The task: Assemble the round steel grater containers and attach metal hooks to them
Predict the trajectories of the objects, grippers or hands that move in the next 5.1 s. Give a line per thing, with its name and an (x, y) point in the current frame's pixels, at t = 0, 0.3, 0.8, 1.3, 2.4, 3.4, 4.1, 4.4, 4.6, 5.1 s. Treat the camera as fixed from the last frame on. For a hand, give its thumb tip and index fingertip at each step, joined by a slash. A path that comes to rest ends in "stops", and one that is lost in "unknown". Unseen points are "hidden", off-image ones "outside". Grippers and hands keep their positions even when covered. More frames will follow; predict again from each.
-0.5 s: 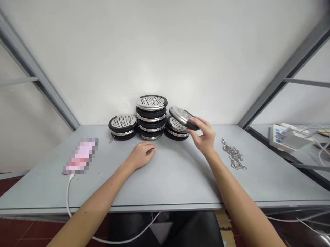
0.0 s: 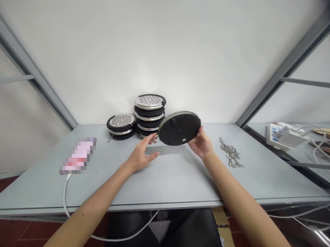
round steel grater container with black base: (179, 128) (166, 137) (161, 154) (164, 155) (158, 158) (158, 158) (158, 154) stops
pile of metal hooks: (231, 154) (231, 154) (231, 154) (231, 154) (228, 157) (206, 151) (203, 147) stops
small metal hook: hidden hidden hidden hidden hidden hidden hidden (193, 137) (192, 137) (198, 132)
left hand: (158, 152)/(156, 134) (154, 143)/(154, 137) (154, 141)/(156, 138) (167, 176)/(167, 144) (156, 177)/(166, 154) (157, 177)/(166, 153) (160, 165)/(160, 149) (157, 165)/(159, 149) (155, 165)/(159, 149) (159, 163)/(156, 143)
right hand: (200, 125)/(186, 123) (184, 132)/(175, 132) (172, 144)/(167, 136) (168, 144)/(168, 141) (213, 137)/(212, 135) (195, 146)/(193, 139) (195, 135)/(198, 137) (195, 137)/(195, 138) (194, 137)/(195, 138) (198, 130)/(197, 131)

